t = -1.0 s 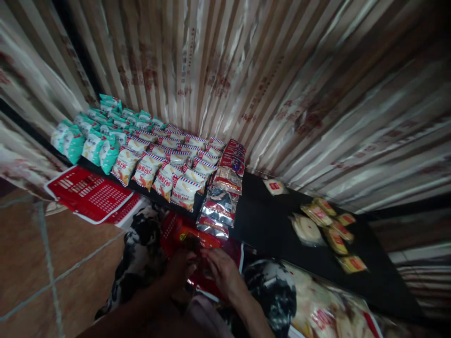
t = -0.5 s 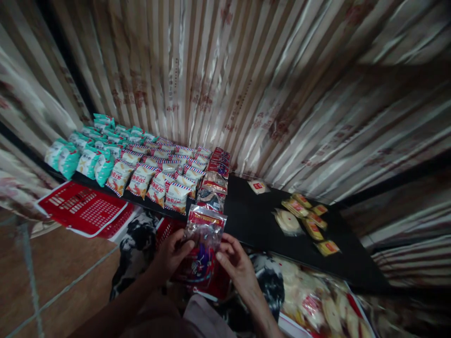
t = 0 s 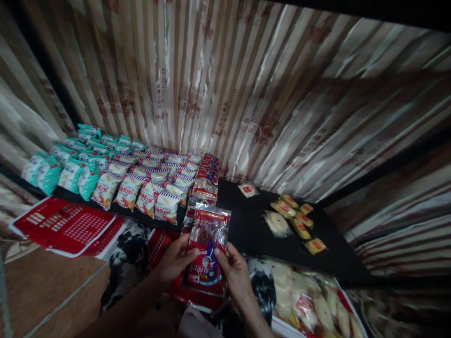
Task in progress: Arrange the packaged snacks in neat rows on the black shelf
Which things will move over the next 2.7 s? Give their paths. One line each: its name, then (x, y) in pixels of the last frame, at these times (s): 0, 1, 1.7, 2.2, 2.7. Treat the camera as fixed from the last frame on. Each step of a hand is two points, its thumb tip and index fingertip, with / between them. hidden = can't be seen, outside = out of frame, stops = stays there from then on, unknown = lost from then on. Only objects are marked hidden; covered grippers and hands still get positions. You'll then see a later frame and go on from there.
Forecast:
red and purple foil snack packet: (208, 249) (240, 213) (208, 191) (205, 188) (205, 186)
left hand: (201, 249)/(203, 241) (204, 225)/(205, 217) (194, 210)/(197, 206) stops
right hand: (216, 250)/(214, 245) (233, 223)/(233, 234) (213, 193)/(221, 182) (211, 192)/(211, 187) (195, 184)/(199, 176)

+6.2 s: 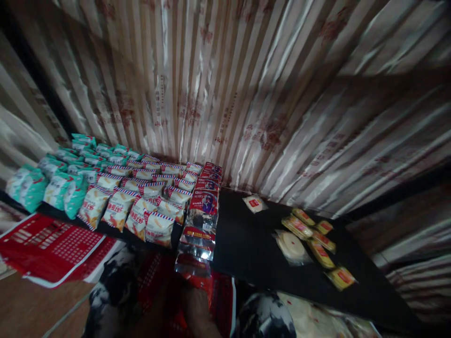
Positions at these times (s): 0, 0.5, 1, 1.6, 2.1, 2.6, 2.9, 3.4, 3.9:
orange snack stick packet: hidden (153, 311) outside (258, 272) (241, 210) (236, 202) stops
small white packet with red label: (254, 204) (254, 204) (254, 204) (254, 204) (254, 204) (263, 207) (268, 210) stops

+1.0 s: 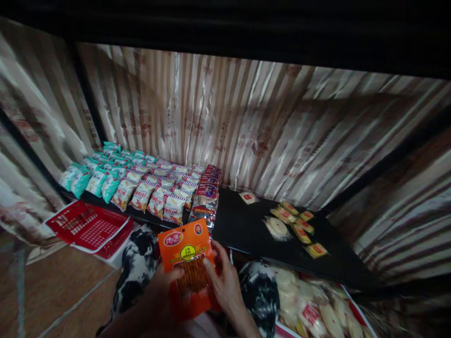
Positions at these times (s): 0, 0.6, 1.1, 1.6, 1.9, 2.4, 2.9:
orange snack stick packet: (189, 269) (246, 231) (237, 199) (233, 195) stops
small white packet with red label: (248, 197) (248, 197) (248, 197) (255, 199) (259, 200) stops
right hand: (206, 258)/(209, 243) (256, 226)/(254, 226) (244, 197)/(243, 194) (241, 194)/(240, 191) (244, 194)/(242, 190) (242, 196)/(238, 195) (243, 196)/(239, 196)

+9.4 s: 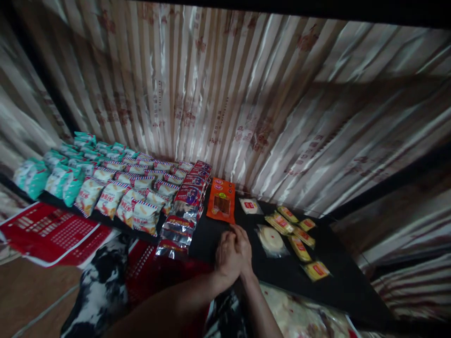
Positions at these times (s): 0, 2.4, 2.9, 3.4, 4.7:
orange snack stick packet: hidden (181, 277) (193, 327) (222, 322) (222, 216)
right hand: (232, 240)/(228, 227) (160, 295)/(156, 296) (201, 310)/(203, 290) (242, 307)/(248, 282) (239, 211)/(237, 208)

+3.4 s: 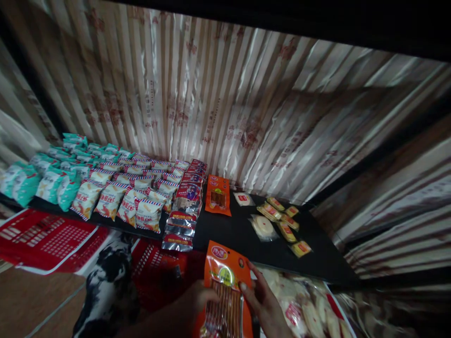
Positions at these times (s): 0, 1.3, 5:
orange snack stick packet: (227, 300) (223, 207) (219, 198)
right hand: (246, 280)/(248, 262) (236, 203)/(233, 201) unknown

